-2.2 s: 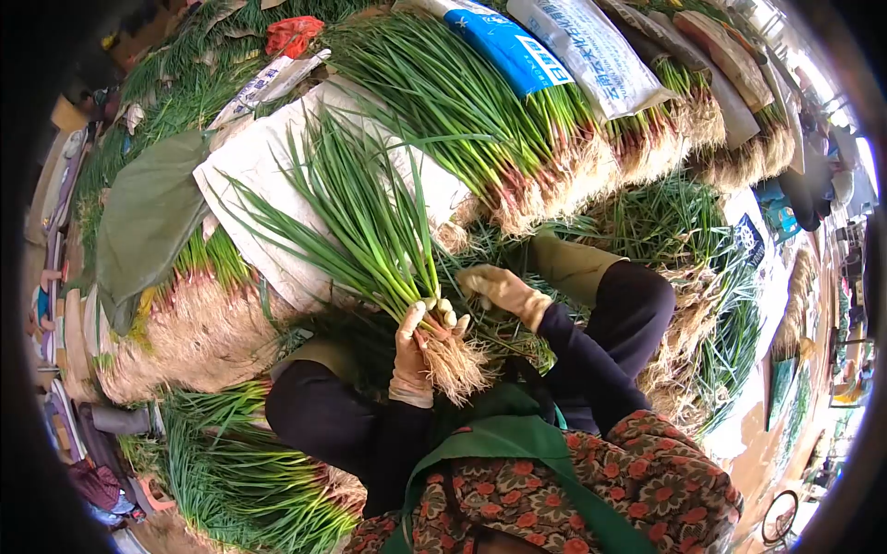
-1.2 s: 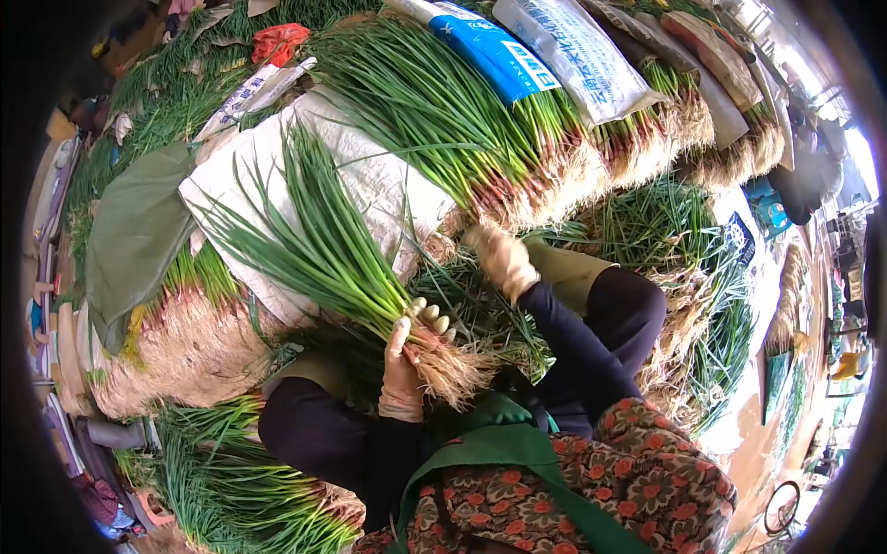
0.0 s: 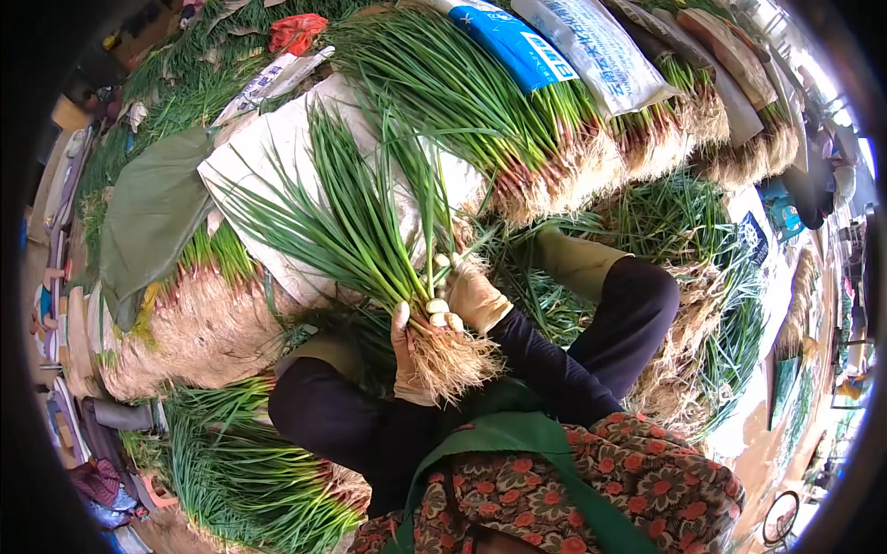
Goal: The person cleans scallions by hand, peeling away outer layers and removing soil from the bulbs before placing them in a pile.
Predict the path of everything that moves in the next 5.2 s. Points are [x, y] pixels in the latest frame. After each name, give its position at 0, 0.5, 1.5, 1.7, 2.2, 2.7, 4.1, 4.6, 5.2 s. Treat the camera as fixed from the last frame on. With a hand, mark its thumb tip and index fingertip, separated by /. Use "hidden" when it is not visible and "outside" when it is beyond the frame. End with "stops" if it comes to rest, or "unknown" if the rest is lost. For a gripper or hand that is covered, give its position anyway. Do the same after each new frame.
bunch of scallions: [371, 260] [360, 261] [381, 253] [382, 262] [336, 247] [380, 243] [383, 257] [378, 260] [354, 247]
thin scallion: hidden hidden hidden hidden hidden [514, 156] [524, 135] stops
single scallion: hidden hidden hidden hidden hidden [478, 168] [435, 211] [437, 226] [408, 211]
left hand: [405, 304]/[426, 290] [408, 311]/[425, 290] [420, 296]/[439, 285] [424, 301]/[440, 299] [367, 306]/[391, 278] [422, 299]/[451, 301] [434, 301]/[451, 304] [422, 308]/[445, 309] [395, 311]/[419, 300]
right hand: [451, 252]/[439, 261] [427, 246]/[436, 258] [471, 244]/[462, 253] [431, 244]/[431, 241] [480, 295]/[473, 285] [490, 258]/[477, 248] [430, 259]/[437, 255] [521, 290]/[523, 286] [494, 211]/[498, 209]

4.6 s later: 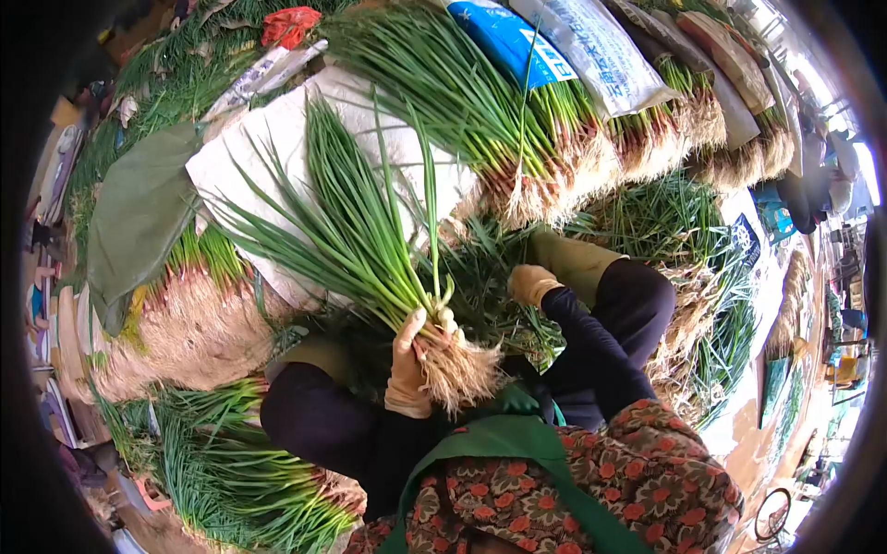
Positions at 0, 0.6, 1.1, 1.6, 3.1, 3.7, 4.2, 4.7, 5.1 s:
bunch of scallions: [371, 263] [348, 251] [367, 240] [354, 245] [365, 256] [381, 262] [349, 257] [369, 255] [363, 258]
single scallion: [432, 229] [404, 213] hidden hidden hidden hidden hidden hidden hidden
single scallion: hidden hidden [481, 153] [412, 237] hidden hidden hidden hidden hidden
small clump of scallions: hidden hidden hidden hidden [458, 185] [416, 217] [426, 216] [397, 226] hidden
left hand: [417, 313]/[440, 314] [390, 318]/[415, 307] [415, 301]/[440, 303] [378, 314]/[414, 300] [408, 304]/[436, 296] [411, 310]/[436, 314] [375, 317]/[410, 284] [404, 308]/[437, 297] [363, 335]/[398, 308]
right hand: [515, 292]/[517, 287] [490, 212]/[493, 210] [474, 195]/[471, 194] [507, 239]/[512, 230] [458, 236]/[464, 232] [444, 262]/[432, 275] [451, 287]/[460, 286] [422, 274]/[420, 272] [428, 336]/[429, 334]

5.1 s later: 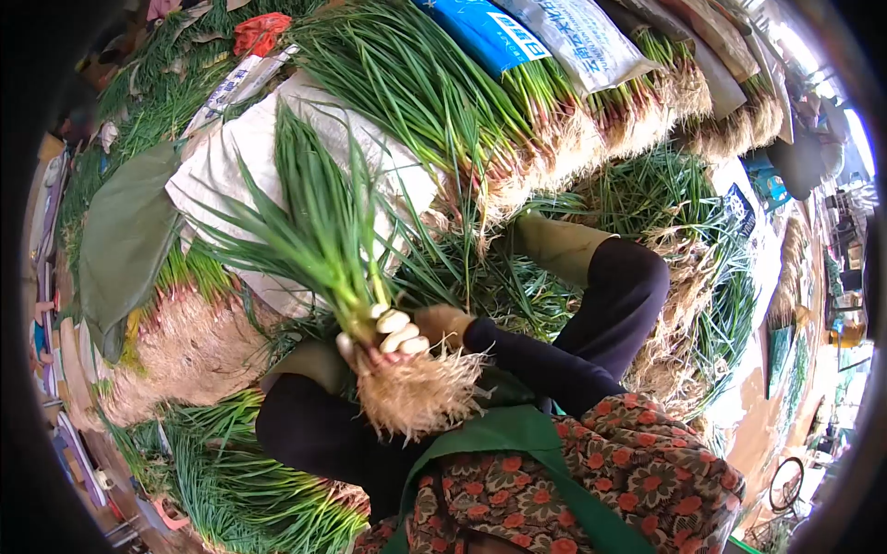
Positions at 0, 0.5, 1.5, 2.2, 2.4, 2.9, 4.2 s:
left hand: [344, 340]/[376, 310] [349, 333]/[382, 296] [372, 306]/[401, 273] [386, 303]/[413, 290] [371, 308]/[402, 291] [360, 305]/[387, 271] [366, 303]/[402, 272]
right hand: [418, 332]/[419, 329] [458, 236]/[457, 236] [561, 206]/[548, 197] [413, 251]/[409, 260] [406, 258]/[400, 272] [454, 208]/[462, 199] [469, 191]/[476, 182]

